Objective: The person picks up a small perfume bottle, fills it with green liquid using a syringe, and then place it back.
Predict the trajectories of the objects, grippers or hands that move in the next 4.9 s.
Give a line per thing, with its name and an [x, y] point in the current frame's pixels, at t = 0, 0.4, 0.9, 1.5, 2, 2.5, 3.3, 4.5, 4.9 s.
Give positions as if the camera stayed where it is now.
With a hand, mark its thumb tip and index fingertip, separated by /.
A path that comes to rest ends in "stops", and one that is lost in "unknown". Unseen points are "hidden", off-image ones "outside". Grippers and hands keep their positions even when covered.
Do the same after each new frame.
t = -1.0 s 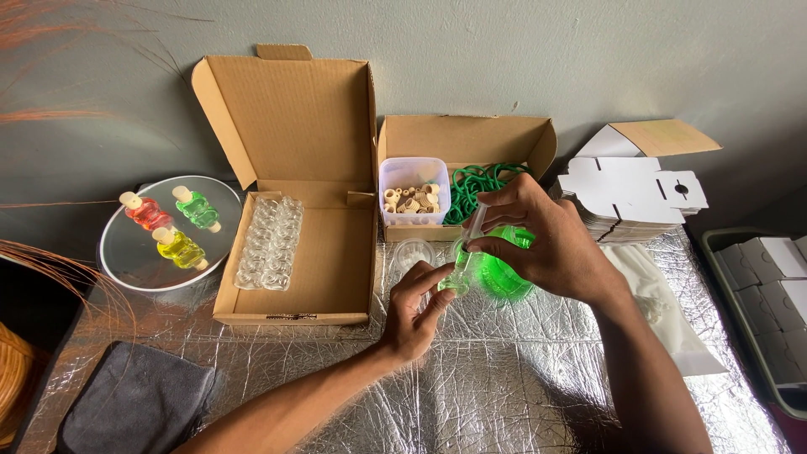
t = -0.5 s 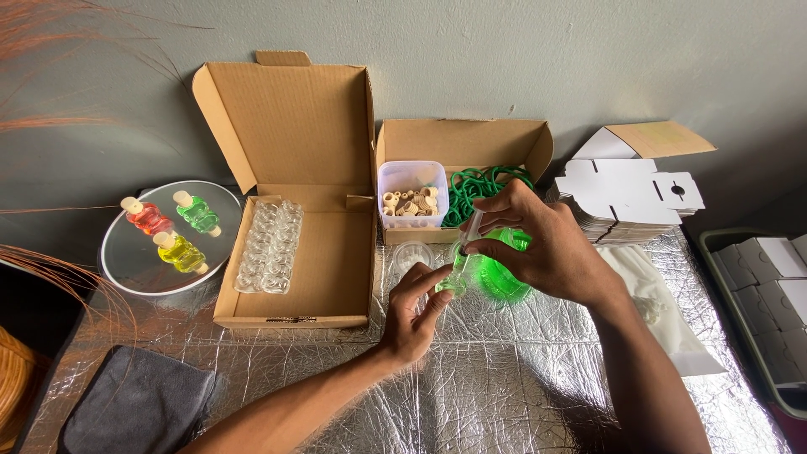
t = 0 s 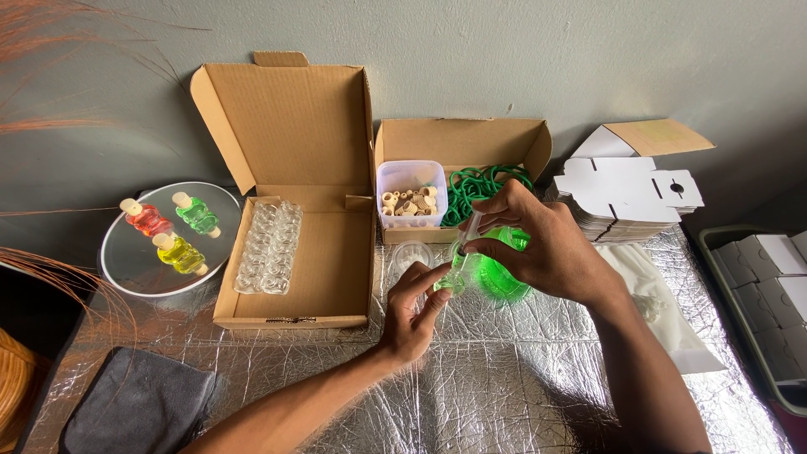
right hand: [468, 254]/[483, 216] [467, 254]/[485, 221] [469, 251]/[473, 215] [469, 251]/[475, 221] [467, 250]/[475, 224] [469, 250]/[475, 225] [466, 252]/[470, 227] [465, 251]/[475, 237] [466, 250]/[474, 238]

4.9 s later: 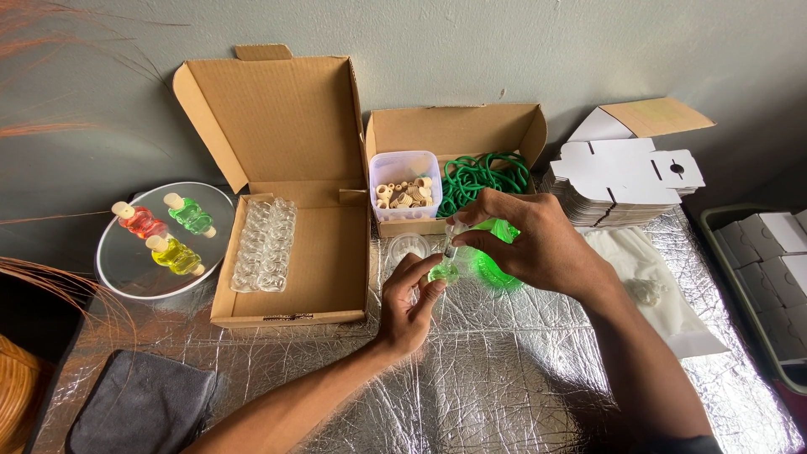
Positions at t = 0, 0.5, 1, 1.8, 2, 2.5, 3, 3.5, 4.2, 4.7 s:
clear plastic syringe: [453, 238] [449, 239] [449, 239] [448, 239] [448, 240] [448, 239] [436, 233] [435, 234] [436, 233] [439, 228]
right hand: [457, 242]/[464, 229] [453, 242]/[464, 230] [452, 243]/[461, 233] [452, 243]/[460, 234] [452, 243]/[460, 234] [449, 244]/[461, 229] [438, 238]/[432, 235] [438, 236]/[437, 223] [437, 237]/[437, 212] [439, 235]/[441, 200]

